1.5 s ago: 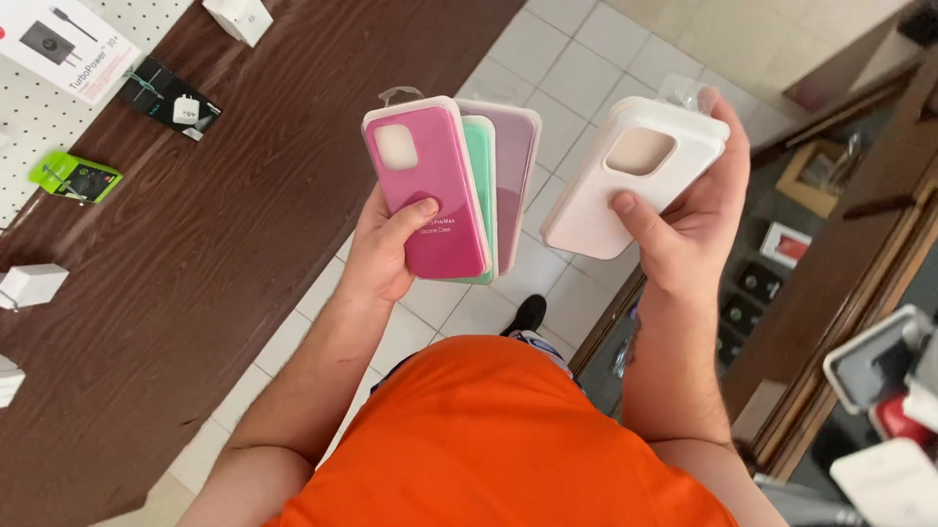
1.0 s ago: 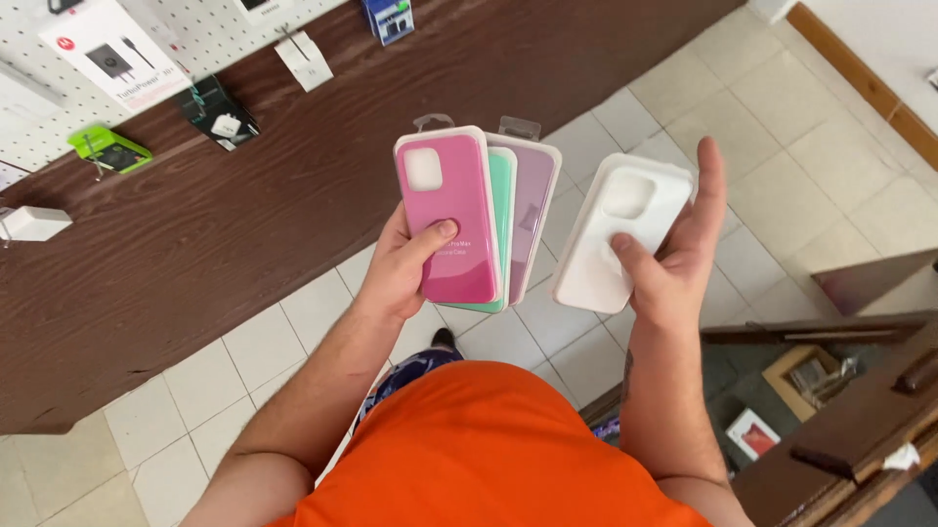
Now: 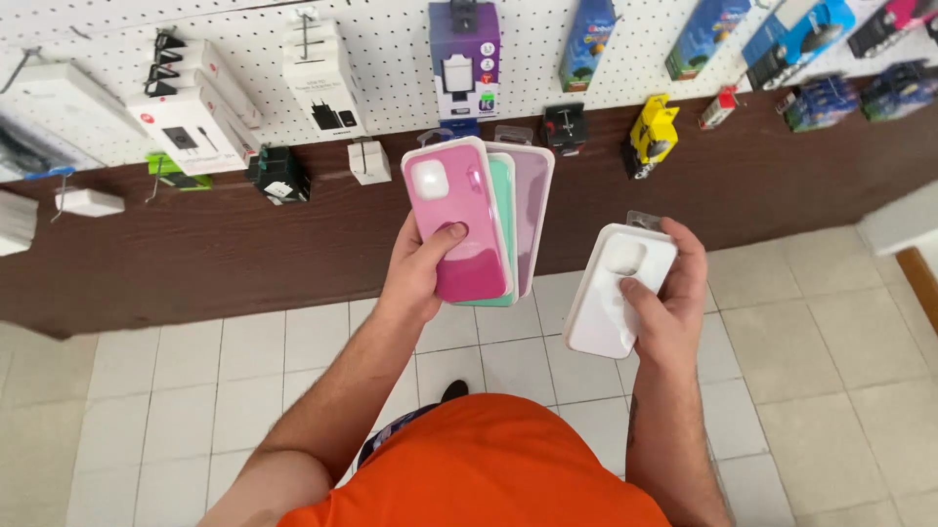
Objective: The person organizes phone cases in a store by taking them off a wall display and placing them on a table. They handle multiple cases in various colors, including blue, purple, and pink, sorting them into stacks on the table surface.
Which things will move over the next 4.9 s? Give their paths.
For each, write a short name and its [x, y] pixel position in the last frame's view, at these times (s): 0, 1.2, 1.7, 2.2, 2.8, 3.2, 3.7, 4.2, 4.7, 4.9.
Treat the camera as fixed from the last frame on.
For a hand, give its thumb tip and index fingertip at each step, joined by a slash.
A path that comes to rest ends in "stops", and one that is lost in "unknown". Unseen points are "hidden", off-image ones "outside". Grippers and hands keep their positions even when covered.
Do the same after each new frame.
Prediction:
magenta phone case: [457, 221] [357, 229] [305, 236] [319, 232] [328, 237] [317, 241] [306, 239] [298, 238] [295, 231] [313, 238]
mint green phone case: [501, 231] [401, 224] [346, 229] [360, 229] [368, 234] [358, 240] [350, 236] [340, 234] [343, 226] [363, 228]
mauve phone case: [528, 220] [423, 205] [367, 213] [382, 214] [389, 222] [378, 228] [369, 223] [359, 219] [364, 201] [383, 209]
white phone case: [620, 291] [525, 229] [460, 223] [466, 216] [483, 216] [468, 191] [448, 185] [443, 190] [442, 272] [438, 266]
left hand: [468, 230]/[456, 206] [363, 232]/[350, 213] [309, 237]/[299, 223] [322, 234]/[316, 218] [331, 240]/[323, 223] [320, 245]/[310, 229] [310, 244]/[301, 230] [302, 243]/[292, 227] [304, 237]/[287, 213] [326, 247]/[305, 217]
right hand: [626, 284]/[666, 228] [528, 219]/[535, 157] [460, 212]/[464, 154] [466, 207]/[475, 146] [485, 205]/[498, 140] [481, 188]/[522, 103] [468, 169]/[496, 92] [456, 172]/[481, 109] [421, 203]/[422, 180] [400, 193]/[392, 189]

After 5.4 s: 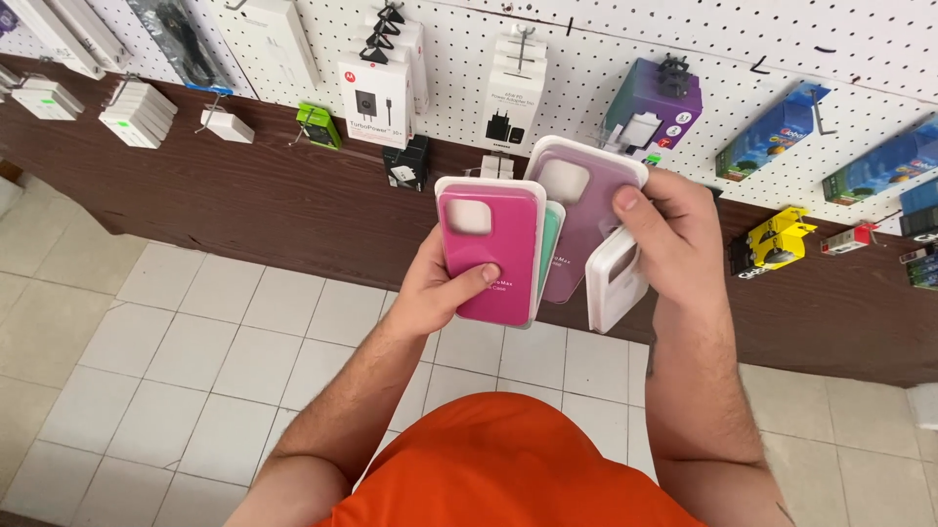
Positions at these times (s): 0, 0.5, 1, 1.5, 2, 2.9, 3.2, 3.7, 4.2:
magenta phone case: [490, 252] [523, 196] [522, 48] outside outside outside outside outside outside
mint green phone case: [545, 258] [586, 197] [608, 41] outside outside outside outside outside outside
mauve phone case: [577, 218] [620, 141] outside outside outside outside outside outside outside
white phone case: [619, 278] [668, 219] [663, 137] outside outside outside outside outside outside
left hand: [506, 273]/[498, 232] [535, 218]/[521, 180] [532, 79]/[521, 17] outside outside outside outside outside outside
right hand: [619, 194]/[611, 221] [657, 149]/[694, 97] [682, 18]/[690, 40] unknown

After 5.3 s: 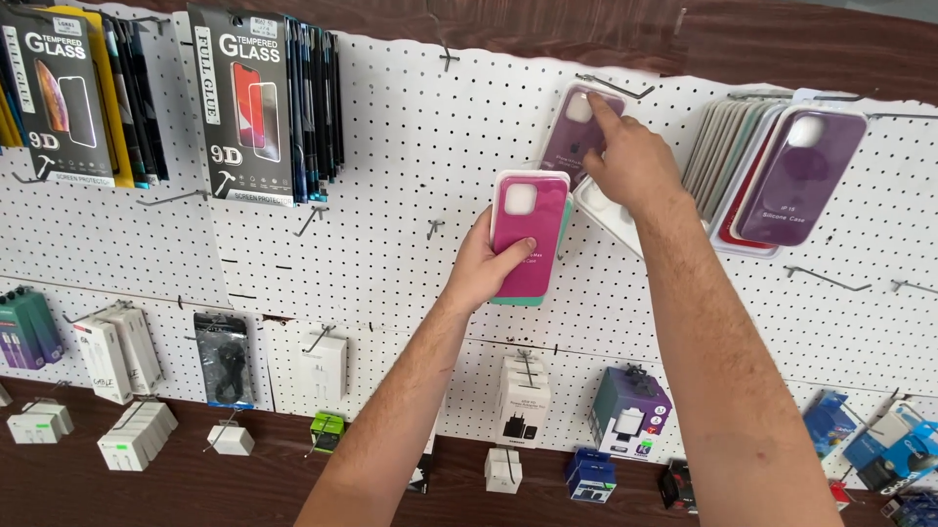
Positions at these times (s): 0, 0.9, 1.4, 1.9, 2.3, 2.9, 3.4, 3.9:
magenta phone case: [526, 236] [542, 363] [559, 434] [559, 439] [555, 419] [585, 237] [584, 203] [578, 205]
mint green phone case: [563, 237] [589, 364] [601, 383] [608, 386] [599, 370] [648, 172] [637, 123] [610, 134]
mauve phone case: [575, 139] [572, 117] stops
white phone case: [613, 212] [606, 477] [607, 516] [616, 513] [624, 454] [655, 286] [647, 234] [634, 227]
left hand: [531, 241]/[524, 214] [546, 381]/[542, 349] [556, 455]/[556, 415] [555, 462]/[558, 427] [553, 436]/[555, 396] [583, 252]/[580, 216] [592, 215]/[592, 183] [589, 210]/[581, 183]
right hand: [594, 155]/[592, 95] [581, 395]/[578, 393] [609, 428]/[605, 448] [625, 431]/[621, 439] [654, 387]/[691, 343] [666, 187]/[691, 117] [648, 144]/[663, 83] [631, 142]/[641, 96]

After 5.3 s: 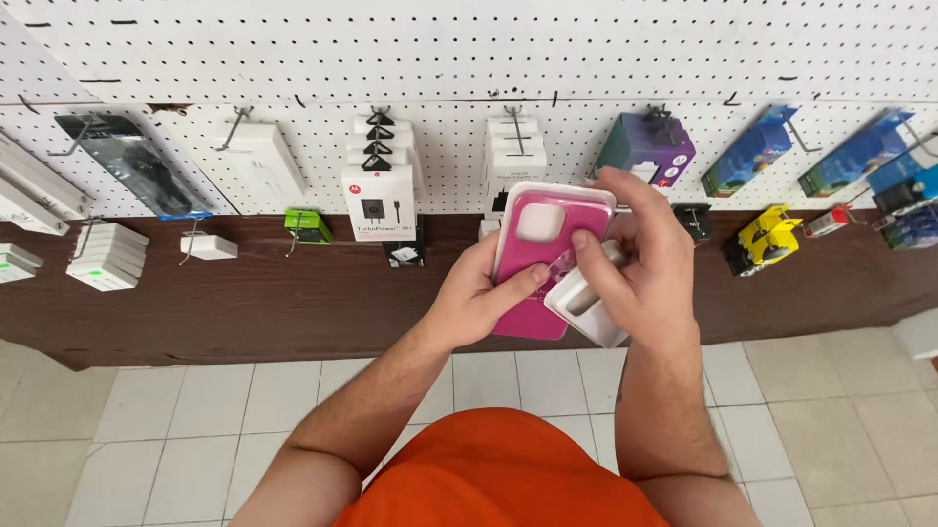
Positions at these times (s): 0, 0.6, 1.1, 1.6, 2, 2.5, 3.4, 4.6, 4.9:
magenta phone case: [545, 261] [574, 161] outside outside outside outside hidden hidden hidden
white phone case: [589, 303] [623, 215] outside outside outside outside [523, 326] [532, 340] [567, 353]
left hand: [539, 271]/[545, 258] [558, 179]/[562, 152] outside outside outside [602, 29]/outside [488, 335]/[487, 316] [507, 343]/[502, 276] [550, 355]/[559, 292]
right hand: [586, 234]/[608, 174] [622, 133]/[670, 37] unknown

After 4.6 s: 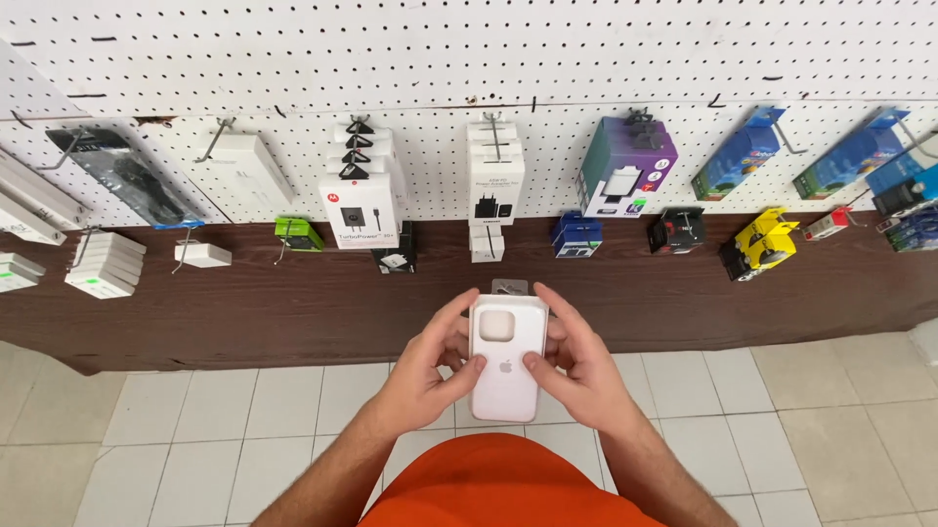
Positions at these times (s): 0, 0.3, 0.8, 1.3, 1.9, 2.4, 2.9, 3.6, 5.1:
white phone case: [506, 357] [540, 371] [606, 384] [633, 389] [577, 356] [508, 335] [490, 321] [372, 354] outside
left hand: [479, 361]/[475, 293] [522, 373]/[531, 309] [589, 396]/[597, 324] [618, 397]/[624, 328] [579, 349]/[575, 293] [504, 331]/[509, 278] [484, 320]/[487, 259] [370, 362]/[310, 312] outside
right hand: [534, 361]/[543, 292] [556, 363]/[545, 309] [616, 373]/[596, 322] [639, 374]/[617, 318] [587, 341]/[572, 293] [526, 320]/[516, 275] [508, 307]/[501, 260] [393, 345]/[372, 265] outside

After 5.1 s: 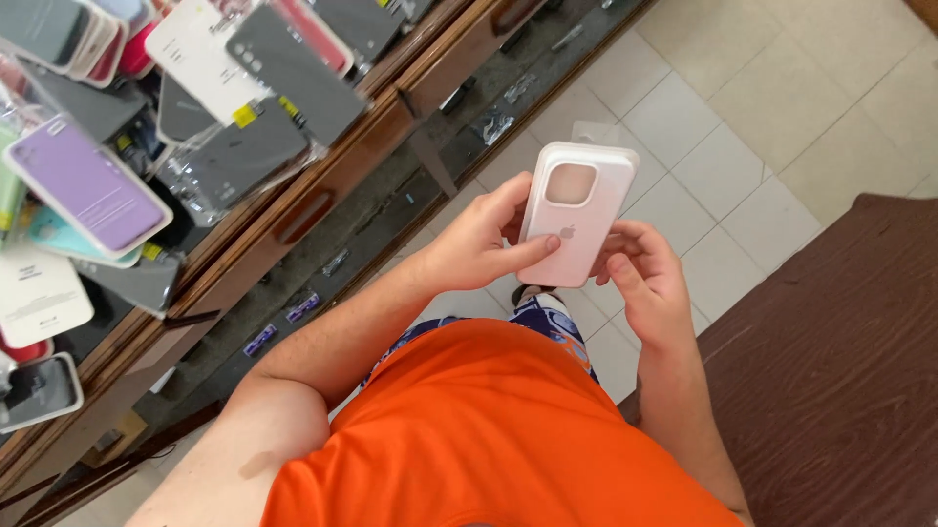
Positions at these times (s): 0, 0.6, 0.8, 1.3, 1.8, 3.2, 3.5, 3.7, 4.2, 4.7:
white phone case: [573, 215] outside outside outside outside outside outside outside outside outside
left hand: [552, 239]/[549, 208] [620, 15]/outside outside outside outside outside outside outside outside outside
right hand: [613, 258]/[603, 228] [651, 29]/[641, 6] outside outside outside outside outside outside outside outside

